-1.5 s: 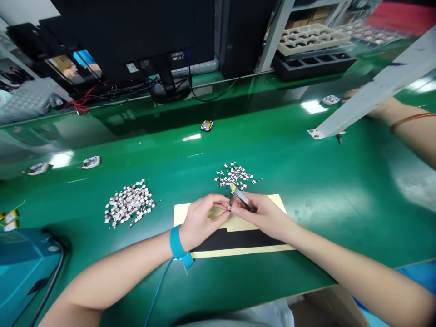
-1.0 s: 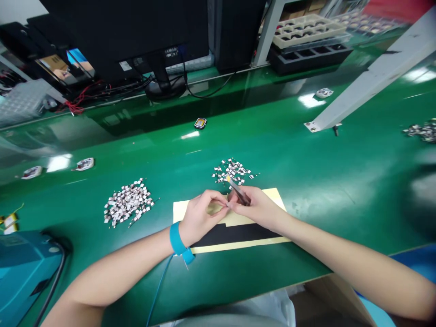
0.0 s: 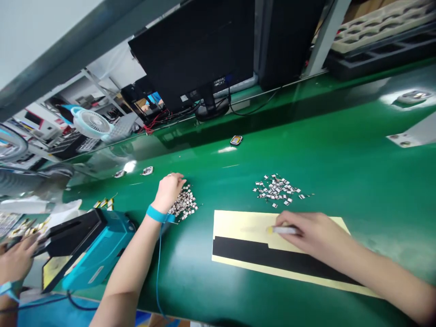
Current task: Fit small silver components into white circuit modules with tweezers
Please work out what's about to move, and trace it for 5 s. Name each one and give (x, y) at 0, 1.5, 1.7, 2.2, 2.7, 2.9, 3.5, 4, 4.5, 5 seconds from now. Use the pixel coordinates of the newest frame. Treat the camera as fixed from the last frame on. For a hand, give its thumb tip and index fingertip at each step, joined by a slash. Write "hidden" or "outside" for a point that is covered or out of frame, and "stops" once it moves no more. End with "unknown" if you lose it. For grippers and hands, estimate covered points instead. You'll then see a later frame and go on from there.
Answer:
metal tweezers with yellow end: (284, 230) (267, 253) (264, 260) (285, 233) (296, 203) (293, 207) (298, 204) (296, 205) (298, 202) (292, 225)
small silver-white module: hidden (277, 206) (277, 213) (280, 212) (276, 210) (274, 212) (275, 211) (276, 215) (277, 221) hidden
left hand: (186, 180)/(186, 178) (273, 209)/(274, 207) (279, 217)/(280, 214) (277, 217)/(282, 214) (274, 215)/(282, 210) (273, 214)/(277, 208) (276, 216)/(273, 214) (278, 219)/(274, 218) (286, 226)/(280, 224) (197, 191)/(198, 188)
right hand: (283, 227)/(282, 230) (282, 253)/(277, 247) (290, 251)/(278, 251) (279, 239)/(286, 240) (278, 214)/(279, 218) (279, 214)/(278, 216) (278, 214)/(280, 217) (277, 218)/(284, 222) (277, 219)/(282, 215) (291, 220)/(285, 222)

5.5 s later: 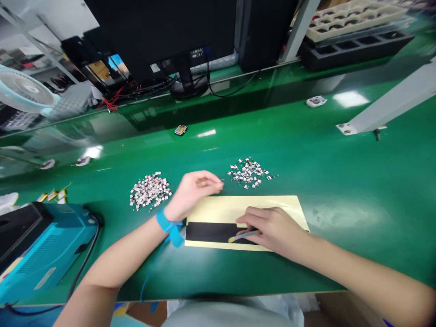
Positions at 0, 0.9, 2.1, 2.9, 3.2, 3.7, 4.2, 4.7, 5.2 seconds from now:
metal tweezers with yellow end: (244, 235) (251, 215) (256, 192) (254, 200) (238, 224) (230, 235) (234, 231) (255, 186) (253, 186)
small silver-white module: (222, 184) (237, 198) (239, 206) hidden hidden hidden hidden hidden hidden
left hand: (219, 186)/(217, 184) (242, 202)/(248, 196) (241, 208)/(245, 194) (181, 186)/(187, 187) (172, 191)/(172, 195) (239, 195)/(235, 195) (235, 192)/(245, 188) (236, 196)/(241, 186) (237, 197)/(241, 190)
right hand: (245, 232)/(239, 225) (246, 217)/(245, 219) (243, 208)/(250, 211) (246, 206)/(252, 209) (238, 225)/(238, 227) (239, 229)/(231, 221) (244, 228)/(236, 227) (242, 195)/(244, 200) (239, 196)/(242, 201)

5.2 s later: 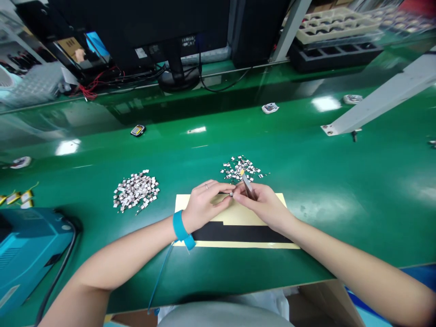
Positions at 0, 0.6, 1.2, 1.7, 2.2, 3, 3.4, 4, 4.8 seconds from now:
metal tweezers with yellow end: (247, 184) (247, 181) (250, 180) (258, 186) (251, 203) (222, 235) (266, 186) (259, 186) (266, 178)
small silver-white module: hidden hidden hidden hidden hidden (236, 189) (238, 193) (240, 196) (242, 196)
left hand: (231, 196)/(235, 189) (231, 197)/(235, 188) (236, 202)/(238, 190) (157, 180)/(157, 174) (158, 181)/(159, 183) (235, 192)/(239, 187) (236, 199)/(241, 186) (237, 201)/(244, 189) (238, 201)/(241, 192)
right hand: (234, 195)/(236, 200) (233, 197)/(237, 197) (232, 198)/(240, 197) (252, 190)/(265, 198) (245, 201)/(252, 206) (231, 230)/(228, 230) (245, 196)/(246, 198) (242, 197)/(243, 201) (244, 197)/(254, 197)

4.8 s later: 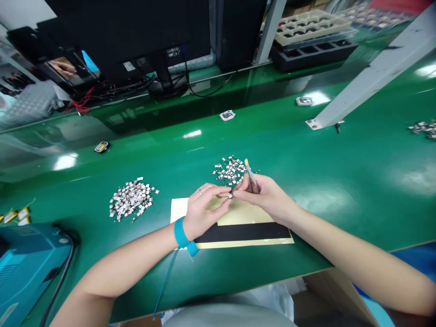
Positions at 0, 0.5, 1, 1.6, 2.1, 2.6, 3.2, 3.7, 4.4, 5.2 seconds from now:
metal tweezers with yellow end: (251, 176) (247, 185) (230, 210) (214, 239) (245, 190) (251, 175) (244, 182) (237, 189) (236, 187) (242, 185)
small silver-white module: hidden hidden (160, 195) (223, 195) (219, 191) (227, 198) (225, 200) (224, 201) (223, 200) (227, 204)
left hand: (228, 201)/(230, 191) (171, 193)/(175, 188) (160, 193)/(161, 195) (222, 194)/(224, 193) (221, 192)/(222, 191) (229, 205)/(228, 198) (224, 202)/(224, 201) (223, 203)/(222, 203) (224, 203)/(221, 204) (228, 206)/(227, 205)
right hand: (233, 195)/(243, 195) (242, 187)/(246, 186) (241, 204)/(232, 206) (226, 227)/(222, 228) (228, 202)/(231, 200) (232, 191)/(234, 181) (229, 196)/(235, 199) (225, 201)/(231, 207) (223, 201)/(229, 206) (227, 203)/(233, 200)

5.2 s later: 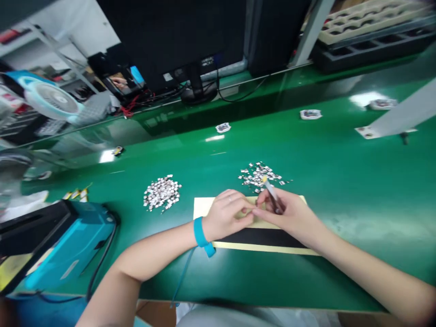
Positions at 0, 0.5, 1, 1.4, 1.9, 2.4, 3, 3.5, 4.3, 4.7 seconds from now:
metal tweezers with yellow end: (272, 193) (263, 211) (243, 230) (234, 237) (275, 184) (270, 188) (272, 183) (279, 184) (247, 229) (236, 238)
small silver-white module: hidden hidden (219, 183) (244, 189) (249, 192) (251, 196) (252, 196) hidden hidden hidden
small silver-white module: hidden hidden hidden hidden hidden hidden hidden hidden (232, 194) (247, 191)
left hand: (254, 212)/(253, 211) (181, 186)/(180, 186) (219, 182)/(220, 180) (246, 192)/(248, 189) (248, 197)/(251, 184) (250, 202)/(253, 189) (252, 203)/(252, 186) (184, 173)/(187, 170) (231, 192)/(227, 193) (247, 195)/(251, 191)
right hand: (254, 208)/(260, 206) (259, 209)/(259, 210) (245, 228)/(240, 222) (251, 231)/(240, 229) (256, 195)/(258, 197) (252, 199)/(256, 202) (254, 199)/(266, 201) (269, 188)/(277, 193) (250, 226)/(242, 223) (245, 233)/(240, 227)

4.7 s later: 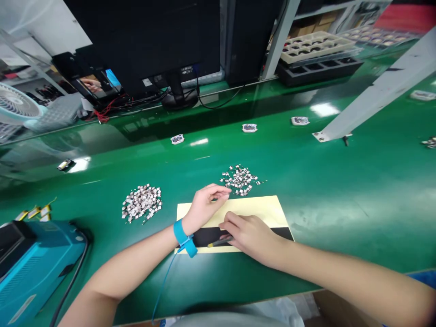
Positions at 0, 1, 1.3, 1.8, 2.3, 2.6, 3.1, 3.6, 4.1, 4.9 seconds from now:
metal tweezers with yellow end: (221, 241) (241, 210) (221, 238) (218, 237) (251, 189) (251, 191) (249, 190) (250, 189) (262, 186) (219, 235)
small silver-white module: (229, 193) (224, 190) (226, 191) (229, 196) (231, 198) (232, 199) (232, 202) (233, 204) hidden hidden
left hand: (230, 197)/(233, 193) (225, 193)/(224, 190) (228, 194)/(225, 192) (231, 199)/(229, 195) (232, 202)/(229, 200) (235, 204)/(231, 201) (235, 204)/(231, 205) (236, 208)/(232, 208) (168, 184)/(169, 180) (204, 200)/(209, 199)
right hand: (230, 235)/(225, 229) (230, 216)/(231, 215) (232, 237)/(224, 228) (229, 236)/(223, 230) (235, 200)/(236, 204) (234, 201)/(236, 205) (232, 201)/(237, 205) (233, 205)/(242, 204) (250, 189)/(253, 190) (232, 231)/(220, 227)

